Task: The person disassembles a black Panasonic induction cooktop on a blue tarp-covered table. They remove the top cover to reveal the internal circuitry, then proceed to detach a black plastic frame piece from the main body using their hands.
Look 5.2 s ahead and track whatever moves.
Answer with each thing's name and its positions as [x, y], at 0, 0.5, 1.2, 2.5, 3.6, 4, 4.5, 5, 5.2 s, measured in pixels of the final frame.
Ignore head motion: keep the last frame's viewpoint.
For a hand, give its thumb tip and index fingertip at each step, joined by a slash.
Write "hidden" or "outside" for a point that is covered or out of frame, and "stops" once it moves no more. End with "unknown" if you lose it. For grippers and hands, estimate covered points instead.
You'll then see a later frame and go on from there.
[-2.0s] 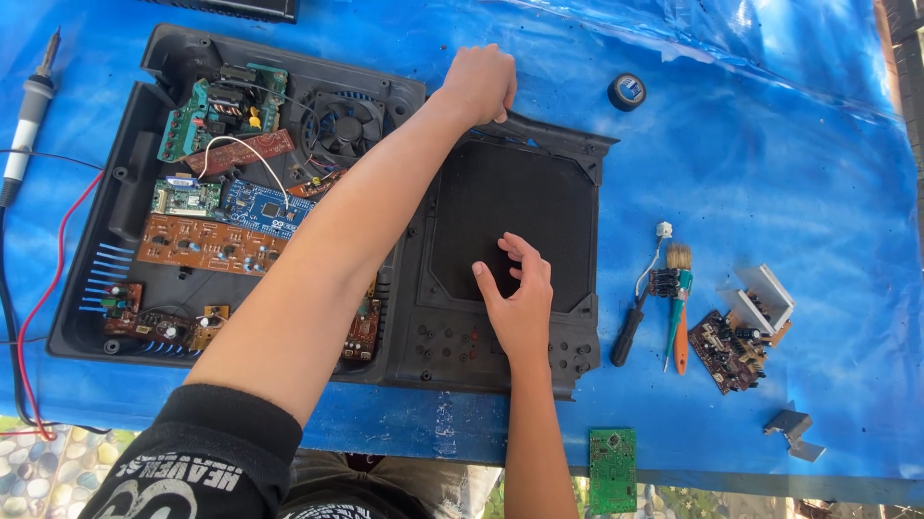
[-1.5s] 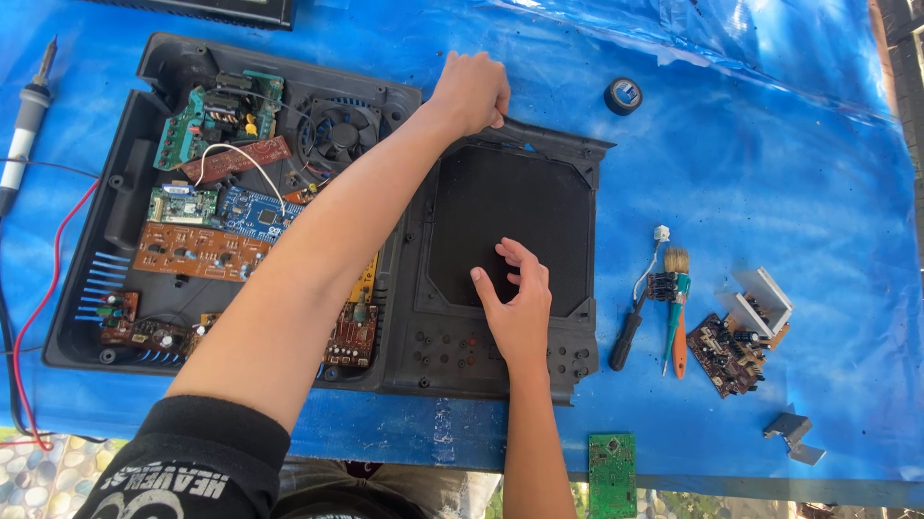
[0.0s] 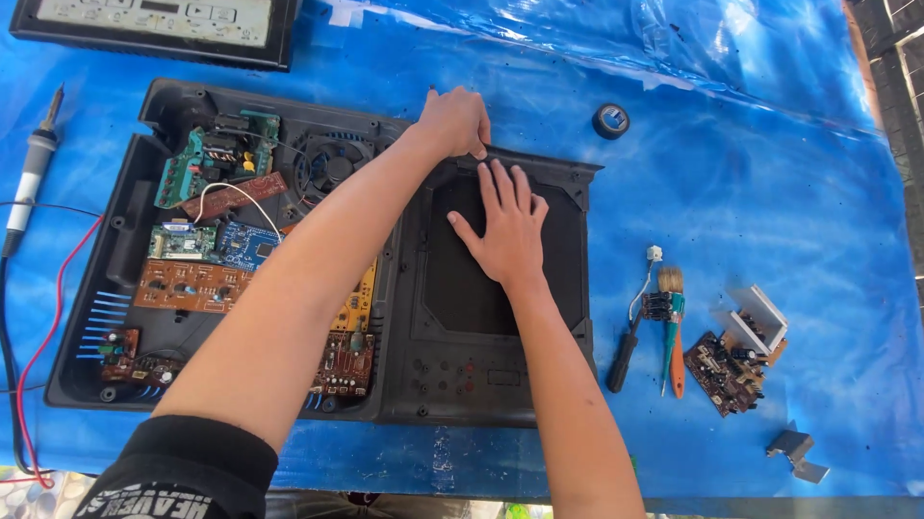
left hand: [486, 151]/[481, 150] [485, 147]/[480, 149] [474, 147]/[472, 142] [478, 147]/[477, 147] [504, 153]/[506, 147] [504, 155]/[491, 130] [507, 158]/[490, 147] [504, 153]/[480, 150] [501, 170]/[485, 138]
right hand: [450, 213]/[478, 168] [446, 198]/[466, 162] [447, 189]/[463, 169] [450, 187]/[468, 161] [485, 176]/[515, 170] [485, 172]/[537, 151] [483, 181]/[506, 164] [528, 183]/[555, 160] [540, 188]/[575, 163]

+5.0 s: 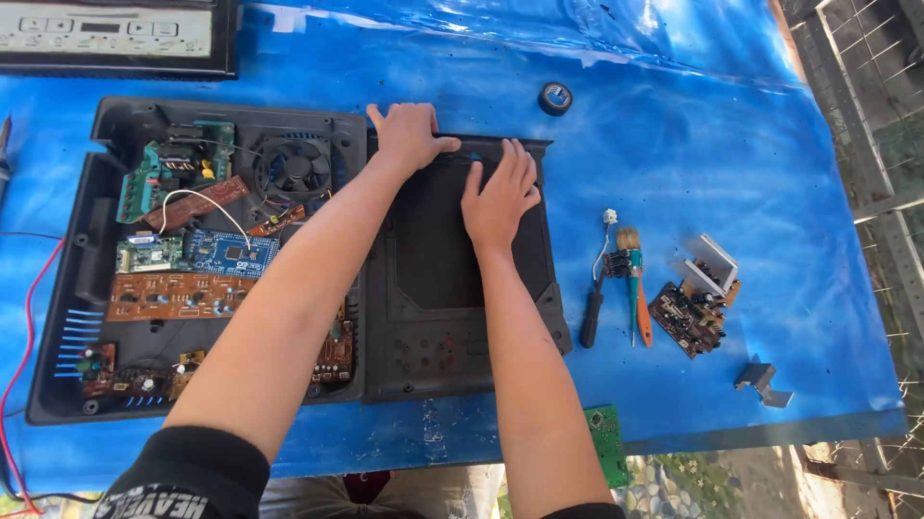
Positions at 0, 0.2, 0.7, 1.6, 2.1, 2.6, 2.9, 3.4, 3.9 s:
left hand: [454, 140]/[430, 140] [453, 157]/[434, 129] [463, 146]/[452, 133] stops
right hand: [478, 165]/[501, 140] [492, 169]/[520, 141] [492, 172]/[513, 140] [470, 138]/[478, 142] stops

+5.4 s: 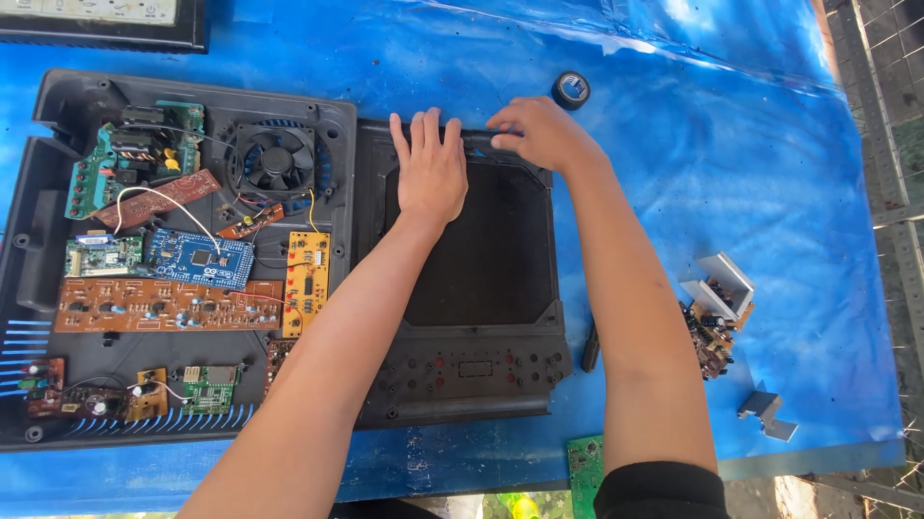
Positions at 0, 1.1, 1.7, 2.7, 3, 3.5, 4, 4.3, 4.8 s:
short black plastic frame piece: hidden hidden hidden hidden hidden hidden [444, 110] [393, 230] [293, 411]
left hand: [457, 144]/[457, 129] [455, 146]/[454, 132] [452, 146]/[450, 130] [459, 140]/[446, 123] [458, 140]/[445, 124] [455, 150]/[460, 144] [424, 117]/[428, 119] [373, 197]/[414, 230] [274, 370]/[342, 377]
right hand: [492, 141]/[489, 129] [480, 139]/[490, 141] [482, 163]/[488, 128] [479, 164]/[484, 168] [476, 165]/[481, 163] [512, 165]/[498, 156] [501, 431]/[501, 411] [512, 449]/[527, 420] [669, 424]/[604, 376]

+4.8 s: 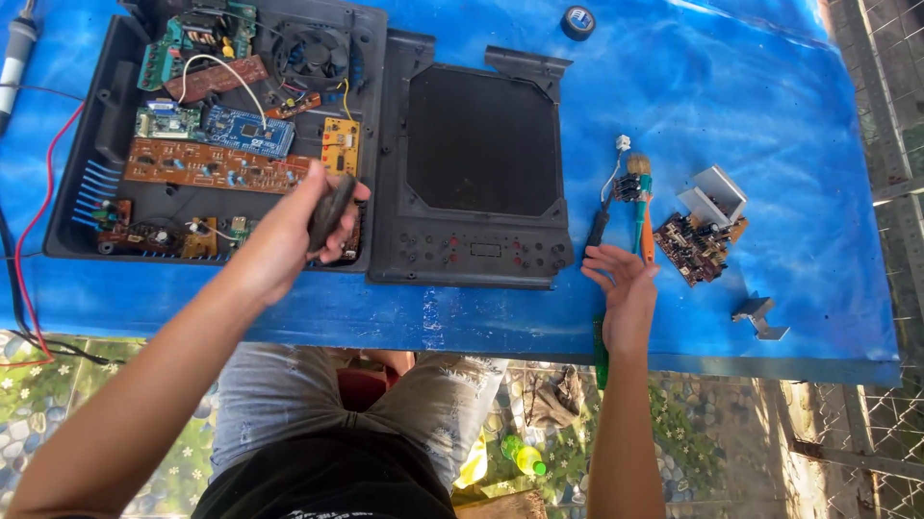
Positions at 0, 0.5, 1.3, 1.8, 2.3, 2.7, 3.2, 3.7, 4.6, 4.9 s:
green circuit board: [601, 353] [613, 352] [554, 124] [564, 107] [559, 113] [557, 108] [564, 144] [539, 114] [519, 55] [493, 59]
short black plastic frame piece: [331, 211] [461, 214] [476, 299] [474, 286] stops
left hand: [319, 158]/[371, 197] [475, 238]/[476, 211] [463, 315]/[489, 272] [466, 303]/[485, 258] [466, 296]/[485, 256] [467, 287]/[487, 257] [462, 290]/[485, 260] [465, 287]/[486, 259] [462, 293]/[481, 253] [462, 295]/[481, 254]
right hand: [658, 269]/[602, 248] [586, 380]/[631, 362] [575, 152]/[589, 160] [578, 126]/[591, 129] [571, 129]/[585, 135] [572, 128]/[579, 125] [575, 166]/[584, 163] [560, 133]/[564, 127] [543, 61]/[542, 54] [522, 67]/[520, 64]

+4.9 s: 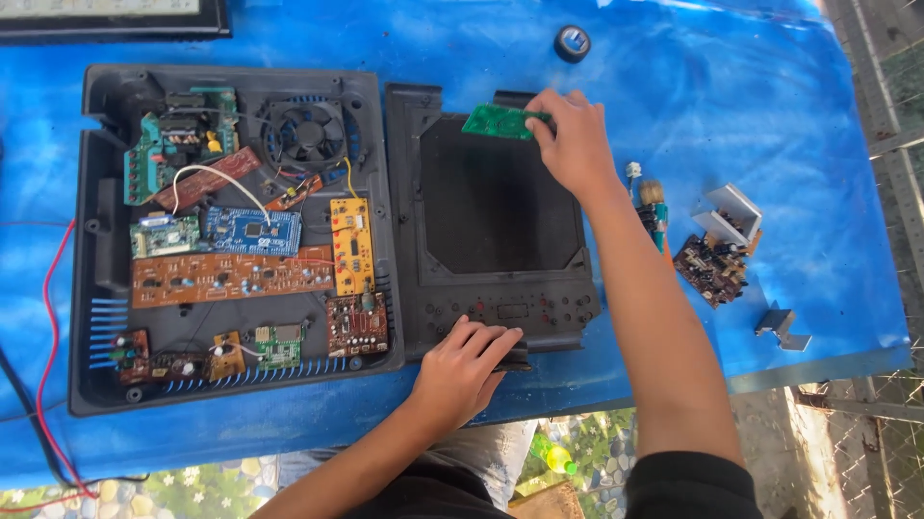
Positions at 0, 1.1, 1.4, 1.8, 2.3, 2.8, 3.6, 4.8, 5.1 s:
green circuit board: [501, 123] [533, 270] [494, 269] [529, 273] [656, 334] [643, 326] stops
short black plastic frame piece: [511, 359] [510, 357] [507, 354] [504, 355] [502, 371] [517, 386] [613, 303] [618, 224] [618, 224]
long black plastic frame piece: [514, 98] [514, 98] [514, 98] [514, 98] [514, 98] [514, 98] [514, 98] [544, 106] [541, 108]
left hand: [501, 371]/[518, 334] [506, 363]/[517, 336] [505, 362]/[518, 336] [505, 363]/[518, 337] [523, 389]/[527, 354] [531, 409]/[530, 373] [528, 391]/[525, 363] [528, 95]/[509, 86] [534, 127]/[509, 91]
right hand: [530, 122]/[528, 120] [568, 266]/[560, 267] [531, 275]/[523, 274] [568, 276]/[563, 275] [674, 357]/[694, 344] [527, 394]/[526, 370] [611, 310]/[638, 279] [501, 189]/[536, 155] [495, 190]/[537, 153]

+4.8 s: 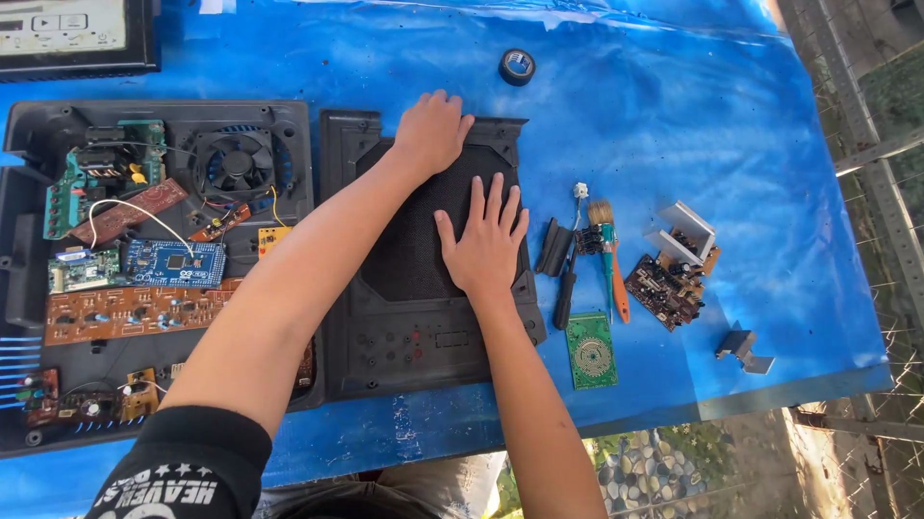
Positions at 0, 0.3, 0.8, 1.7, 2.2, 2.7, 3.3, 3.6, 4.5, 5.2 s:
short black plastic frame piece: [553, 248] [553, 248] [553, 248] [553, 248] [553, 248] [555, 240] [592, 197] [579, 243] [486, 339] [409, 348]
long black plastic frame piece: [494, 130] [492, 131] [489, 130] [529, 154] [493, 114] [414, 54] [432, 138] [425, 193] [457, 276] [425, 323]
left hand: [472, 119]/[455, 111] [480, 150]/[456, 116] [472, 163]/[447, 120] [495, 144]/[499, 129] [482, 124]/[449, 149] [384, 84]/[408, 130] [381, 129]/[372, 139] [364, 177]/[356, 179] [401, 459]/[427, 304] [410, 341]/[424, 313]
right hand: [439, 214]/[477, 179] [433, 215]/[478, 176] [431, 213]/[477, 174] [432, 220]/[479, 177] [485, 205]/[498, 187] [545, 238]/[578, 220] [607, 187]/[610, 170] [586, 210]/[590, 196] [481, 314]/[505, 288] [392, 359]/[411, 296]

